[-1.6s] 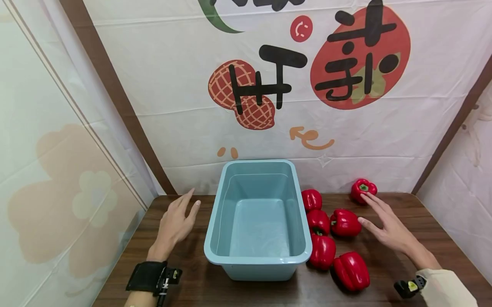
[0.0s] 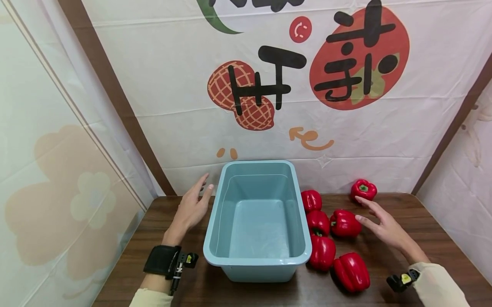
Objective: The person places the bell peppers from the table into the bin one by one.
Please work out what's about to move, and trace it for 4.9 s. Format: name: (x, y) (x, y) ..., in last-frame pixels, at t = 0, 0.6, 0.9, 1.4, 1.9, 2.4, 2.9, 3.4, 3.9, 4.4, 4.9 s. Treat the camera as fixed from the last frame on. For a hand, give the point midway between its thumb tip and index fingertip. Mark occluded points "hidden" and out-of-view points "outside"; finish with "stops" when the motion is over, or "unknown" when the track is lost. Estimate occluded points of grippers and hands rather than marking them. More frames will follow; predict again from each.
left hand: (201, 179) (205, 177) (207, 176) (211, 174) (216, 172) (222, 172) (230, 179) stops
right hand: (345, 208) (342, 209) (341, 209) (341, 209) (340, 209) (340, 209) (340, 210) (336, 210) (332, 211) (326, 213) (324, 213)

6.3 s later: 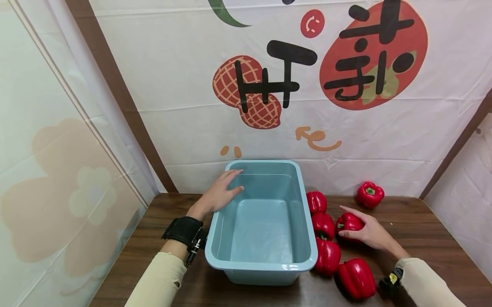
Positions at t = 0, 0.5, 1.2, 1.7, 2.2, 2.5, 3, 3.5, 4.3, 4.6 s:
red bell pepper with green stem: (351, 226) (351, 227) (352, 227) (355, 219) (357, 212) (356, 208) (357, 202) (355, 196) (347, 187) (343, 185)
right hand: (331, 219) (332, 217) (333, 217) (337, 209) (338, 202) (338, 199) (339, 193) (337, 187) (329, 178) (324, 177)

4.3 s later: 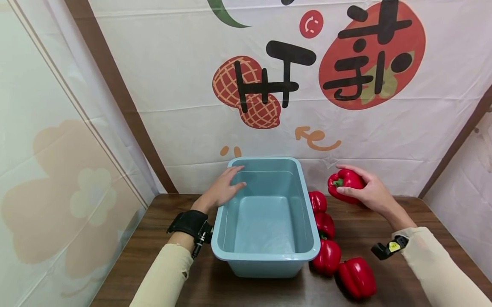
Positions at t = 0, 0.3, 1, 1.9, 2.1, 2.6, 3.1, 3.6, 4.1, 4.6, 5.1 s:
red bell pepper with green stem: (346, 186) (342, 184) (336, 180) (313, 174) (309, 175) (298, 179) (293, 183) (287, 190) (283, 194) (281, 198) (280, 201)
right hand: (328, 177) (324, 177) (317, 171) (296, 167) (291, 168) (279, 172) (273, 177) (267, 186) (263, 189) (260, 196) (260, 200)

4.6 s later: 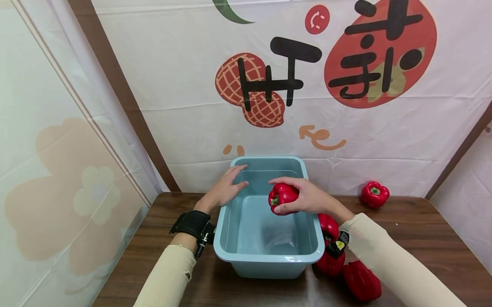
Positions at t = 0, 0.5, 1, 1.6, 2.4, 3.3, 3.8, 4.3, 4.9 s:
red bell pepper with green stem: (284, 199) (283, 201) (282, 204) (282, 207) (282, 210) (275, 221) stops
right hand: (263, 196) (263, 201) (262, 204) (261, 209) (260, 211) (258, 202) (258, 201) (259, 200) (267, 189)

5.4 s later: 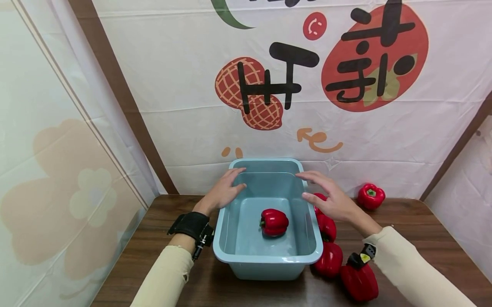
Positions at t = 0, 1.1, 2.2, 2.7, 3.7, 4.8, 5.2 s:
large red bell pepper: (360, 282) (360, 282) (360, 282) (358, 280) (361, 278) (365, 262) (365, 259)
right hand: (290, 187) (327, 222) (335, 257) (335, 262) (340, 265) (345, 249) (345, 247)

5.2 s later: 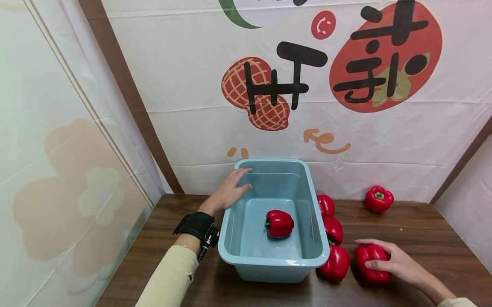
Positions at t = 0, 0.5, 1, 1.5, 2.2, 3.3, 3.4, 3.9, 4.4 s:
large red bell pepper: (373, 263) (372, 257) (369, 249) (366, 242) (361, 236) (357, 231) (356, 231) (356, 227) (354, 224)
right hand: (351, 250) (349, 243) (348, 237) (346, 232) (340, 229) (336, 220) (336, 219) stops

